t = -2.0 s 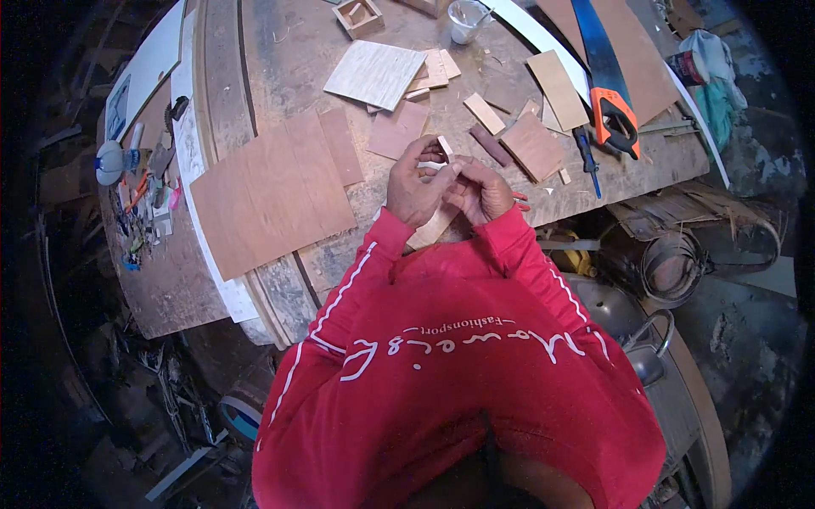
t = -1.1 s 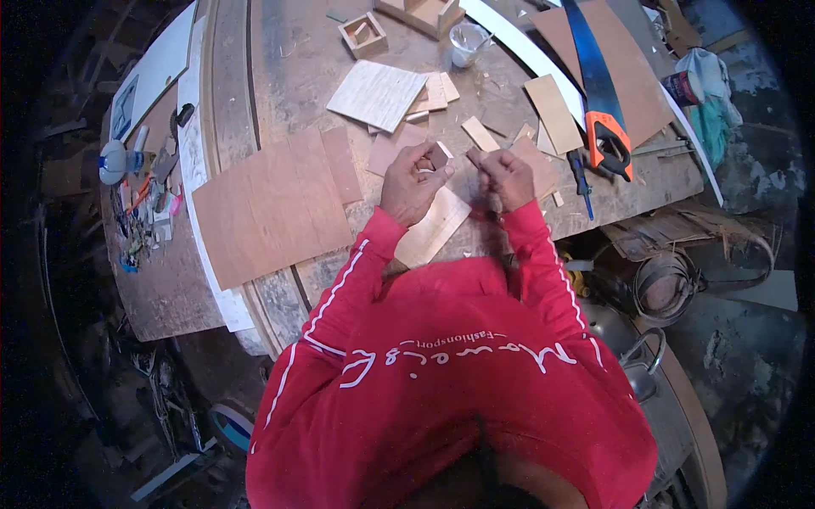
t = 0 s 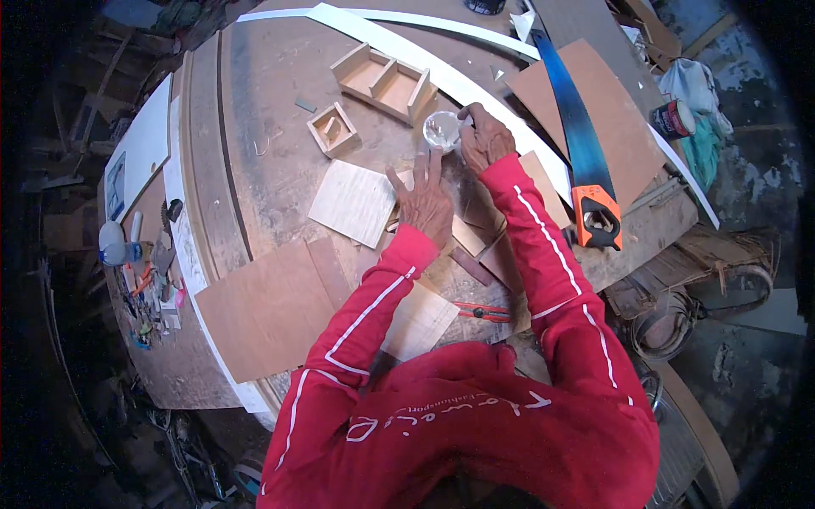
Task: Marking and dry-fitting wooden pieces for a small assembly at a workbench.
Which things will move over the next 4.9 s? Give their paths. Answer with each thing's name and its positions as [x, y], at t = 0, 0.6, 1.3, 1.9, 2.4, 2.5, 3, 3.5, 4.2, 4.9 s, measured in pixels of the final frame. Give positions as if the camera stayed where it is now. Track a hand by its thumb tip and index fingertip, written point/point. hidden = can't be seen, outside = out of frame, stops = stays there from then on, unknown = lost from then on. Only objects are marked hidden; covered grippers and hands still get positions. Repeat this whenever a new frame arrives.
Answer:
small square wood piece: hidden hidden hidden hidden hidden [451, 175] [449, 223] [462, 257] [451, 246] [449, 247]
flat wooden glue stick: [462, 125] [468, 121] [463, 125] [467, 124] [515, 124] [536, 141] [521, 262] [503, 305] [494, 295] [490, 293]
left hand: [443, 192]/[438, 181] [444, 190]/[438, 185] [441, 183]/[438, 171] [439, 186]/[432, 181] [444, 184]/[442, 171] [451, 191]/[447, 170] [449, 250]/[447, 208] [453, 285]/[459, 246] [448, 275]/[446, 231] [445, 276]/[424, 212]
right hand: [461, 127]/[467, 115] [472, 118]/[471, 111] [484, 103]/[481, 103] [477, 107]/[474, 108] [551, 128]/[544, 126] [560, 162]/[555, 158] [539, 272]/[535, 254] [533, 287]/[525, 268] [524, 282]/[523, 268] [522, 281]/[518, 269]

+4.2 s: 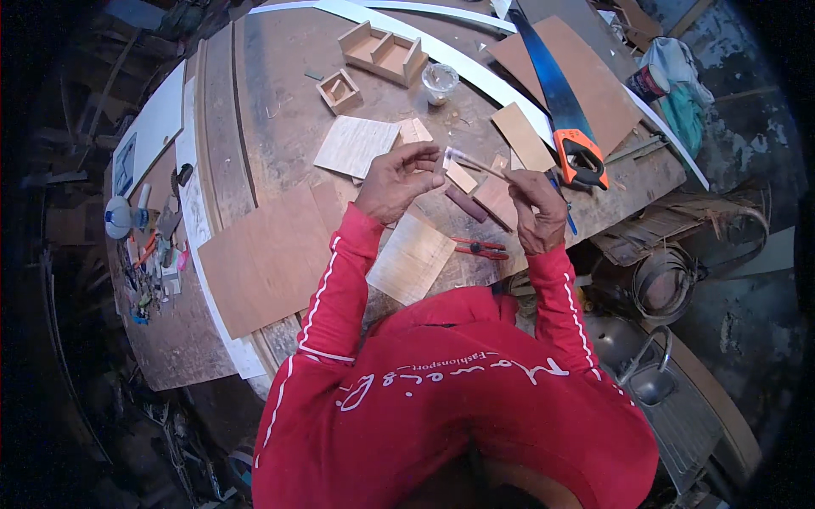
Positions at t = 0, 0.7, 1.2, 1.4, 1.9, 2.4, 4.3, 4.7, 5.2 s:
small square wood piece: [442, 158] [440, 161] [445, 164] [445, 166] [437, 161] [434, 164] [429, 164] [425, 157] [423, 151]
flat wooden glue stick: [479, 164] [474, 164] [479, 160] [476, 161] [461, 186] [463, 178] [458, 153] stops
left hand: [441, 182]/[437, 149] [438, 183]/[418, 135] [440, 186]/[417, 137] [440, 186]/[417, 138] [435, 182]/[407, 135] [432, 184]/[404, 138] [431, 183]/[397, 141] [429, 177]/[396, 138] [431, 167]/[392, 135]
right hand: [513, 193]/[509, 177] [511, 192]/[505, 178] [509, 189]/[505, 175] [509, 187]/[504, 173] [503, 200]/[496, 185] [499, 204]/[493, 189] [491, 179]/[487, 165] stops

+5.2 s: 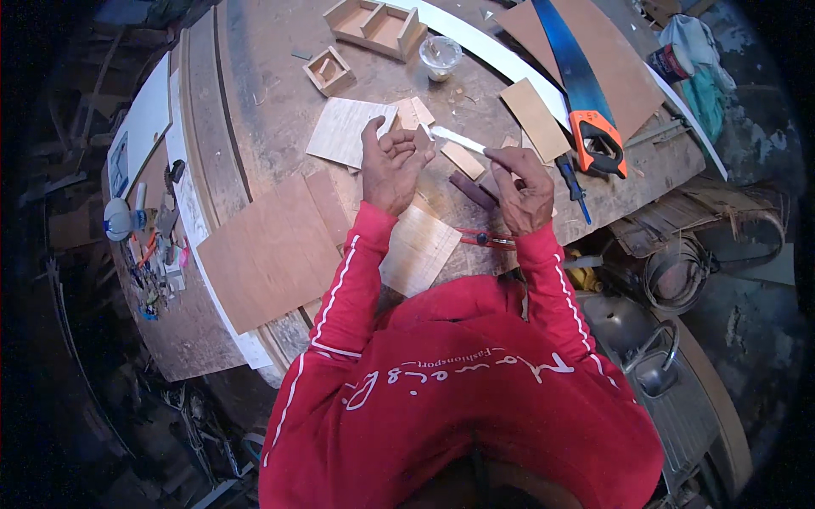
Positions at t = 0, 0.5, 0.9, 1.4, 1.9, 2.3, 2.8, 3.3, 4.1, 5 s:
small square wood piece: [423, 137] [437, 137] hidden hidden hidden hidden [442, 99] [437, 115] [399, 187] [387, 240]
flat wooden glue stick: [461, 140] [481, 68] [448, 56] [446, 58] [444, 59] [473, 40] [489, 103] [493, 105] [506, 161] [468, 190]
left hand: [432, 156]/[388, 120] [439, 147]/[411, 91] [440, 127]/[424, 74] [445, 116]/[427, 71] [432, 120]/[427, 74] [442, 118]/[425, 74] [443, 121]/[393, 77] [443, 136]/[387, 82] [406, 203]/[395, 175] [390, 239]/[361, 217]
right hand: [502, 172]/[495, 158] [512, 79]/[511, 75] [462, 50]/[463, 46] [446, 45]/[445, 46] [446, 57]/[451, 45] [494, 35]/[497, 28] [532, 125]/[530, 112] [538, 134]/[533, 125] [527, 182]/[528, 174] [474, 211]/[467, 211]

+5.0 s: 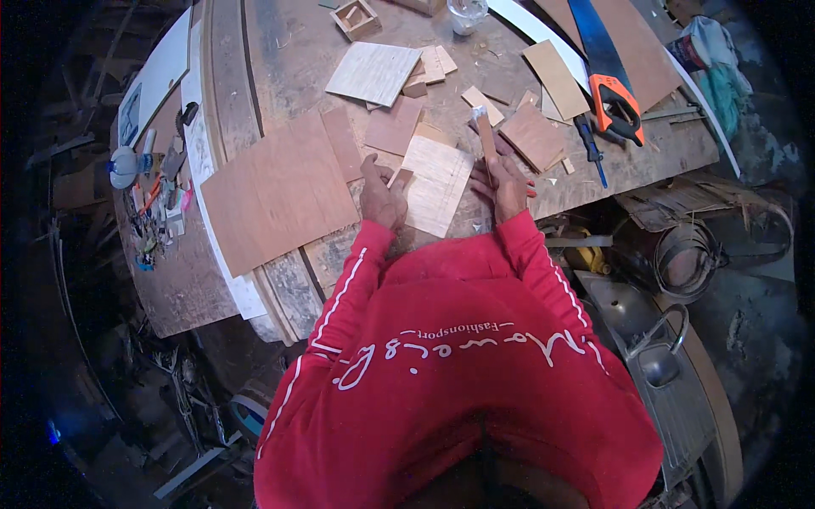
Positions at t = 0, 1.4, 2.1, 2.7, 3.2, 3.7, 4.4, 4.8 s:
small square wood piece: [400, 182] [408, 160] [409, 162] stops
flat wooden glue stick: [486, 137] [473, 160] [498, 149] [460, 159] stops
red utility knife: [527, 188] [527, 188] [476, 149] [497, 152] stops
left hand: [402, 181]/[375, 156] [411, 162]/[386, 136] [411, 188]/[382, 157] [413, 166]/[411, 160] [416, 166]/[414, 156] [415, 175]/[404, 148] [416, 167]/[415, 159] [416, 164]/[408, 144]
right hand: [491, 158]/[484, 159] [485, 180]/[482, 185] [506, 170]/[503, 174] [472, 178]/[467, 185] unknown

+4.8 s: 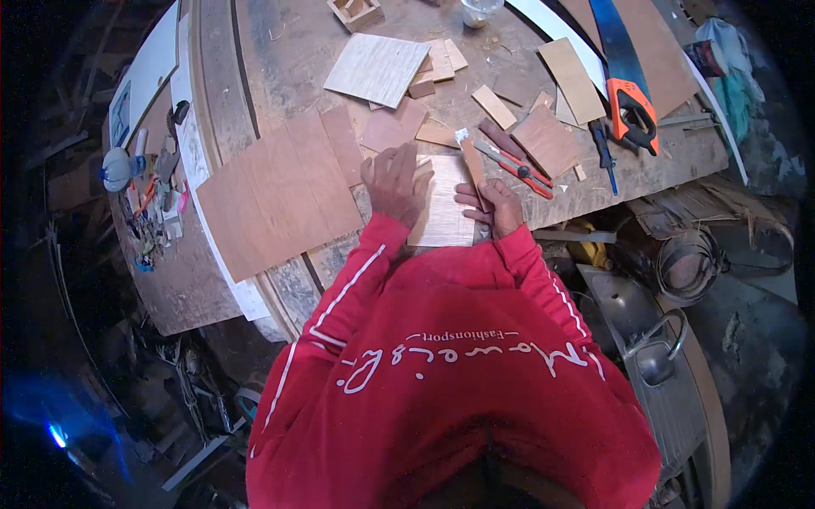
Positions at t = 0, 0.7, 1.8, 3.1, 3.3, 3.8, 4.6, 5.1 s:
flat wooden glue stick: [471, 160] [510, 153] [554, 92] [533, 96] [530, 96] [555, 83] [526, 110] [517, 116]
small square wood piece: [422, 88] hidden [470, 96] [485, 118] [488, 115] [499, 127] [463, 113] [469, 110]
left hand: [423, 168]/[414, 148] [425, 87]/[424, 73] [467, 107]/[455, 85] [486, 115]/[483, 123] [477, 116]/[471, 104] [492, 134]/[483, 107] [459, 122]/[452, 116] [456, 110]/[457, 96]
right hand: [483, 182]/[475, 187] [517, 170]/[505, 168] [549, 135]/[537, 131] [500, 138]/[506, 131] [501, 137]/[502, 130] [531, 117]/[523, 118] [526, 145]/[511, 142] [528, 149]/[511, 132]

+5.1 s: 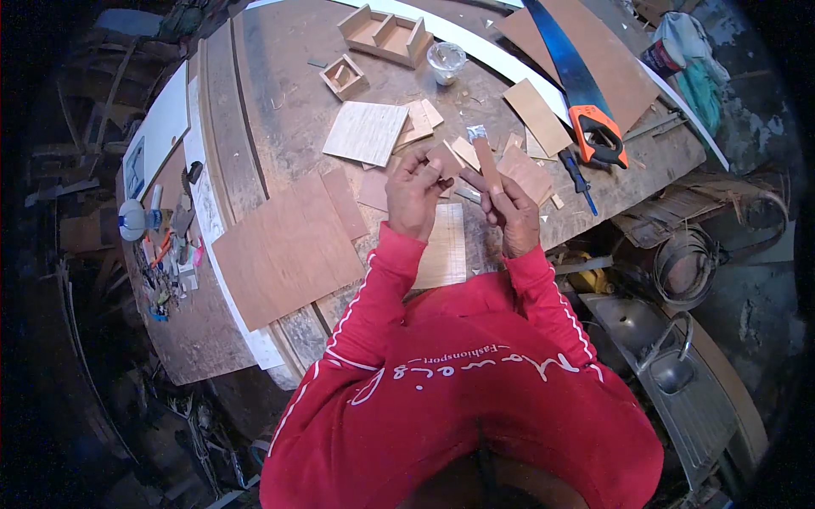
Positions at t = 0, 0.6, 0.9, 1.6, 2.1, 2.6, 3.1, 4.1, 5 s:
flat wooden glue stick: [485, 159] [482, 136] [481, 133] [481, 139] [482, 137] [491, 146] [487, 144] [464, 58] [464, 58]
small square wood piece: [443, 160] [461, 172] [468, 174] [455, 170] [463, 169] [438, 163] [442, 165] [416, 182] [455, 181]
left hand: [432, 162]/[432, 149] [445, 168]/[452, 164] [450, 170]/[457, 166] [455, 176]/[440, 155] [474, 192]/[460, 154] [452, 175]/[443, 155] [443, 170]/[446, 161] [417, 183]/[417, 169] [455, 189]/[450, 178]
right hand: [498, 186]/[483, 174] [470, 174]/[475, 159] [477, 164]/[471, 162] [470, 171]/[466, 172] [476, 168]/[472, 172] [498, 174]/[486, 177] [497, 173]/[486, 172] [474, 52]/[460, 32] [528, 178]/[522, 147]

